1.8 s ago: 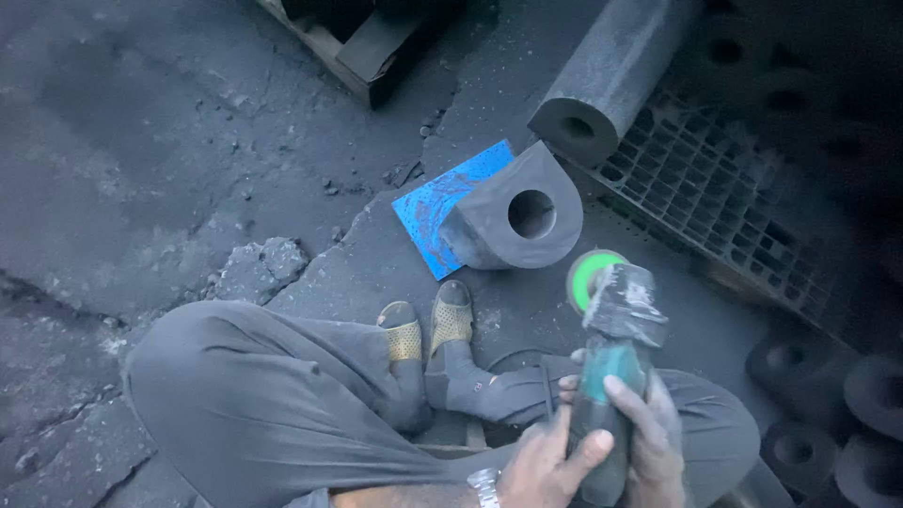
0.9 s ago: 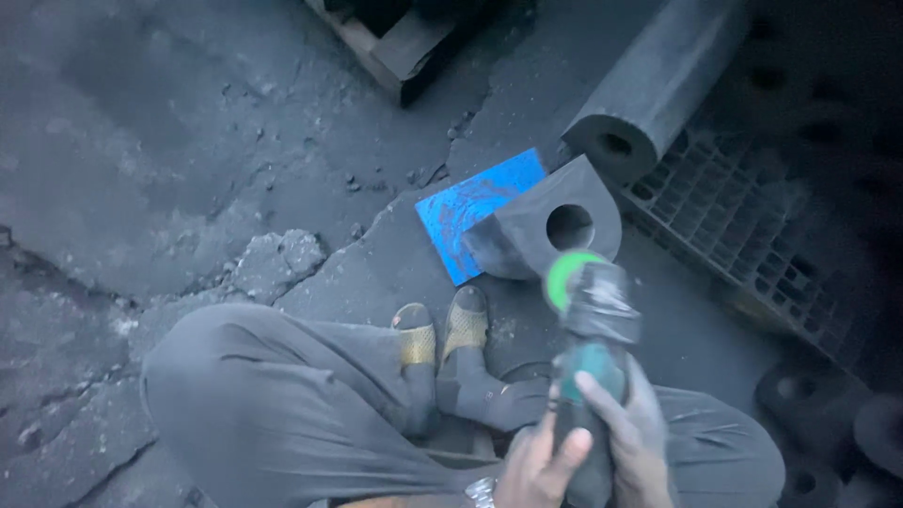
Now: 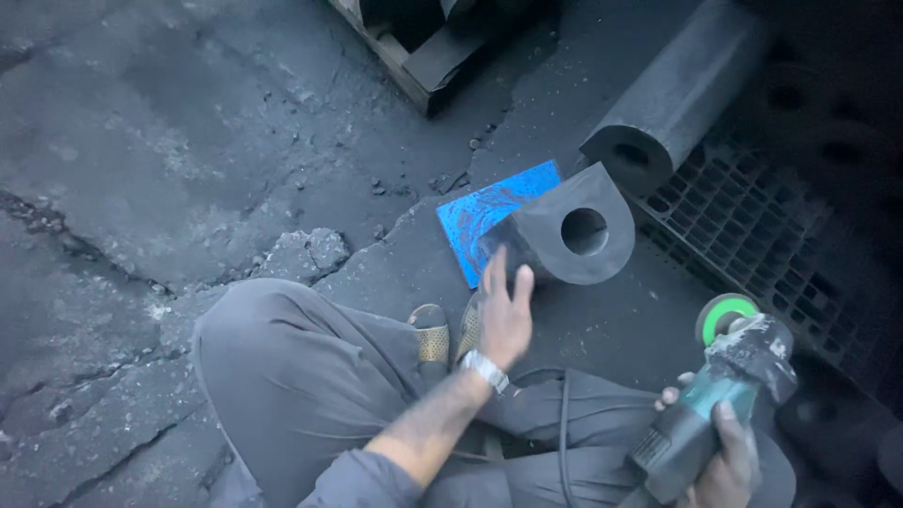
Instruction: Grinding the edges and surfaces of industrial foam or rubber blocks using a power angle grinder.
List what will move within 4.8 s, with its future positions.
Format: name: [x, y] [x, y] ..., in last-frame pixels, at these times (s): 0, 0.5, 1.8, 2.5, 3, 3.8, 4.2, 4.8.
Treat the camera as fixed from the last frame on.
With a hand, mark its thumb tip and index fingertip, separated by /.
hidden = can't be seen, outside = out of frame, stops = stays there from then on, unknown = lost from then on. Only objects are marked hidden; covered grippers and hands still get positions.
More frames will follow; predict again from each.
teal angle grinder with green disc: [717, 395] [704, 404] [684, 403] [673, 405] [668, 396] [481, 278] [429, 253] [489, 268]
grey D-shaped rubber block with bore: [564, 230] [574, 236] [448, 237] [433, 245] [457, 245] [513, 244] stops
left hand: [525, 272]/[499, 247] [517, 244]/[498, 220] [452, 190]/[378, 181] [410, 173]/[347, 199] [404, 189]/[370, 230] [464, 298]/[471, 304] [413, 267]/[425, 282] [477, 276]/[470, 288]
right hand: [719, 403]/[695, 374] [720, 408]/[694, 376] [692, 405]/[677, 377] [682, 403]/[666, 380] [675, 397]/[659, 377] [476, 269]/[475, 265] [419, 241]/[423, 243] [485, 252]/[477, 255]

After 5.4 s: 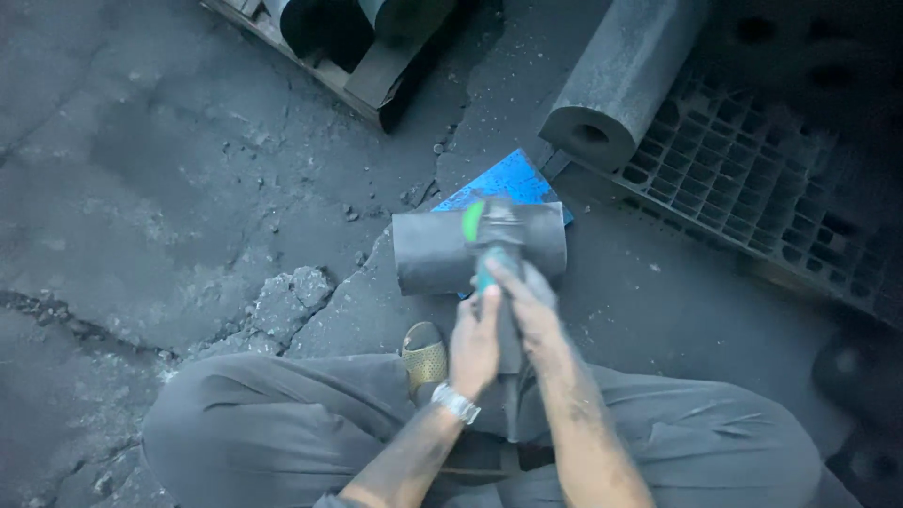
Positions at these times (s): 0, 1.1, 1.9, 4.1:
teal angle grinder with green disc: [499, 275] [750, 332] [719, 344] [613, 288]
left hand: [495, 293]/[484, 297] [588, 286]/[568, 236] [415, 228]/[404, 245] [525, 293]/[515, 304]
right hand: [496, 265]/[490, 264] [772, 324]/[736, 304] [736, 335]/[708, 316] [608, 298]/[596, 290]

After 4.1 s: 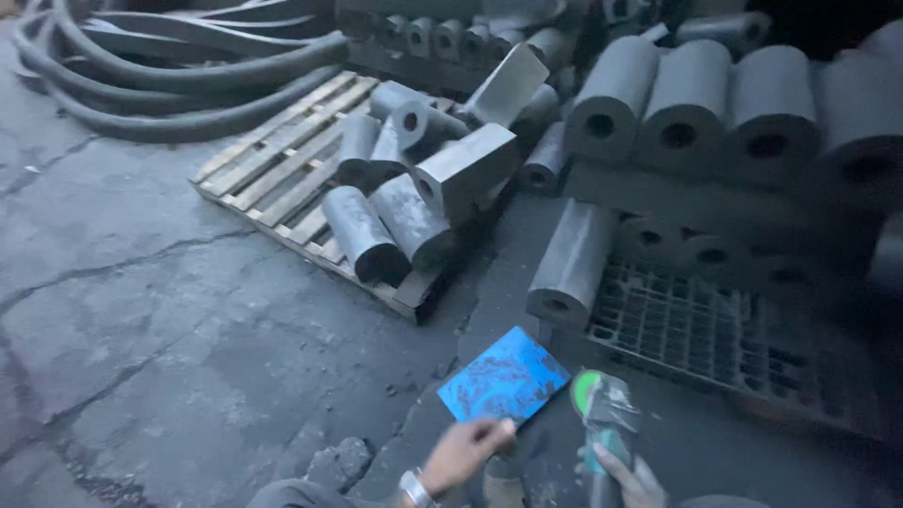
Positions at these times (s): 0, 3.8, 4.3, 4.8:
teal angle grinder with green disc: [607, 444] hidden hidden [500, 376]
right hand: [603, 454]/[594, 449] outside outside outside

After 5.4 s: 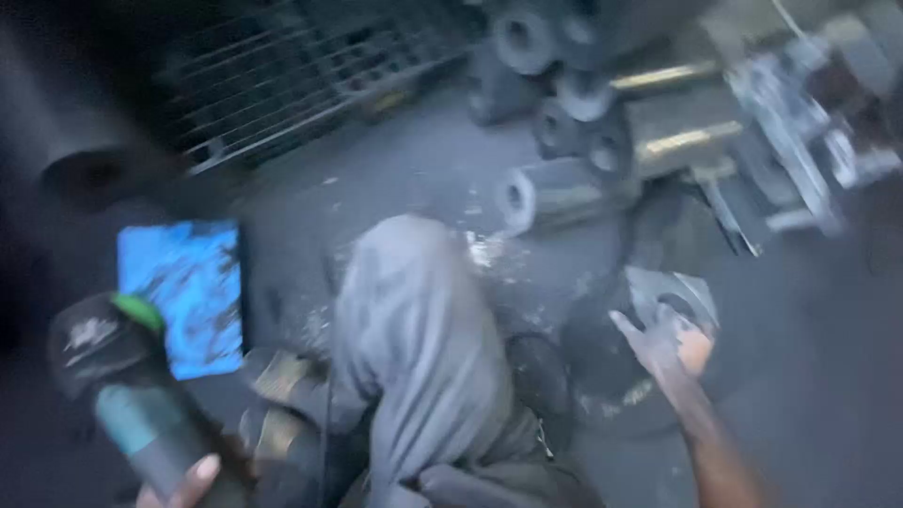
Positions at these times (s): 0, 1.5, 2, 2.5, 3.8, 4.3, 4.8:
teal angle grinder with green disc: [148, 416] outside outside outside [253, 365] [243, 377] [220, 372]
grey D-shaped rubber block with bore: [642, 336] [157, 315] [143, 321] [140, 338] [129, 334] stops
left hand: [212, 467]/[223, 443] outside outside/[64, 507] outside/[84, 505] [257, 431]/[272, 378] [233, 439]/[268, 387] [232, 424]/[255, 386]
right hand: [612, 323]/[658, 314] [210, 303]/[159, 295] [178, 351]/[147, 318] [183, 372]/[141, 345] [250, 361]/[258, 350] [240, 362]/[249, 364] [202, 354]/[217, 360]

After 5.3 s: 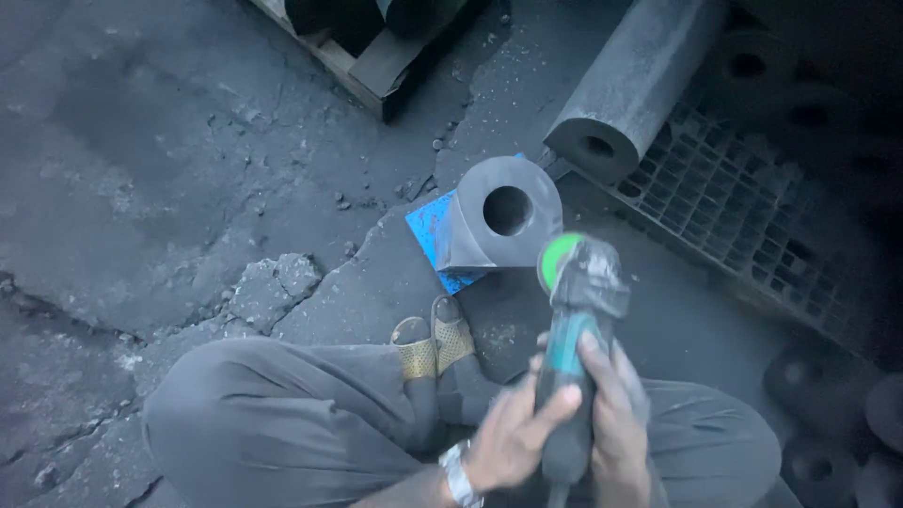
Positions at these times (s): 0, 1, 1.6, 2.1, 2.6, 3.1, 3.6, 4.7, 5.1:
teal angle grinder with green disc: [576, 347] [567, 335] [569, 336] [563, 330] [569, 350] [540, 359] [518, 347] [513, 335] [542, 336]
left hand: [569, 399]/[574, 369] [560, 385]/[563, 375] [564, 385]/[567, 373] [559, 374]/[565, 365] [559, 399]/[567, 384] [537, 411]/[543, 377] [515, 406]/[532, 374] [509, 394]/[525, 373] [546, 393]/[559, 373]
right hand: [590, 335]/[564, 327] [577, 329]/[553, 324] [581, 332]/[556, 328] [574, 321]/[550, 319] [572, 343]/[552, 336] [543, 352]/[530, 345] [519, 347]/[514, 338] [509, 341]/[504, 332] [551, 334]/[541, 328]

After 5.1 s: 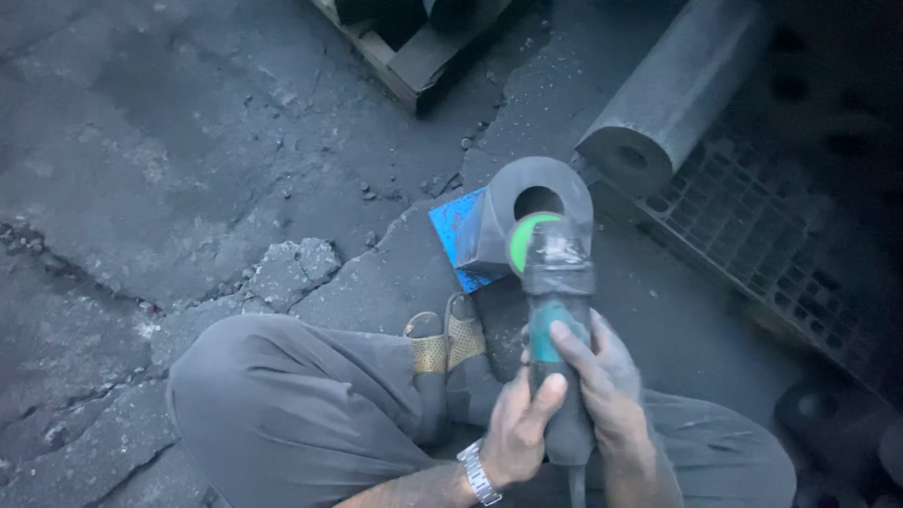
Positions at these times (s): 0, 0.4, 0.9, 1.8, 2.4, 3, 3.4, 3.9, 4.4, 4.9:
teal angle grinder with green disc: [557, 327] [558, 327] [554, 344] [665, 390] [624, 350] [609, 343] [584, 330] [558, 312] [562, 301] [537, 341]
left hand: [560, 382]/[571, 365] [563, 383]/[572, 367] [559, 400]/[571, 380] [559, 295]/[550, 232] [564, 351]/[543, 341] [599, 394]/[589, 377] [581, 387]/[572, 366] [559, 371]/[556, 356] [558, 351]/[560, 343] [547, 407]/[542, 366]
right hand: [567, 326]/[554, 321] [567, 325]/[554, 317] [560, 345]/[552, 333] [689, 390]/[656, 362] [630, 336]/[607, 333] [601, 322]/[588, 318] [575, 320]/[567, 316] [555, 302]/[545, 303] [558, 287]/[547, 289] [534, 339]/[536, 338]

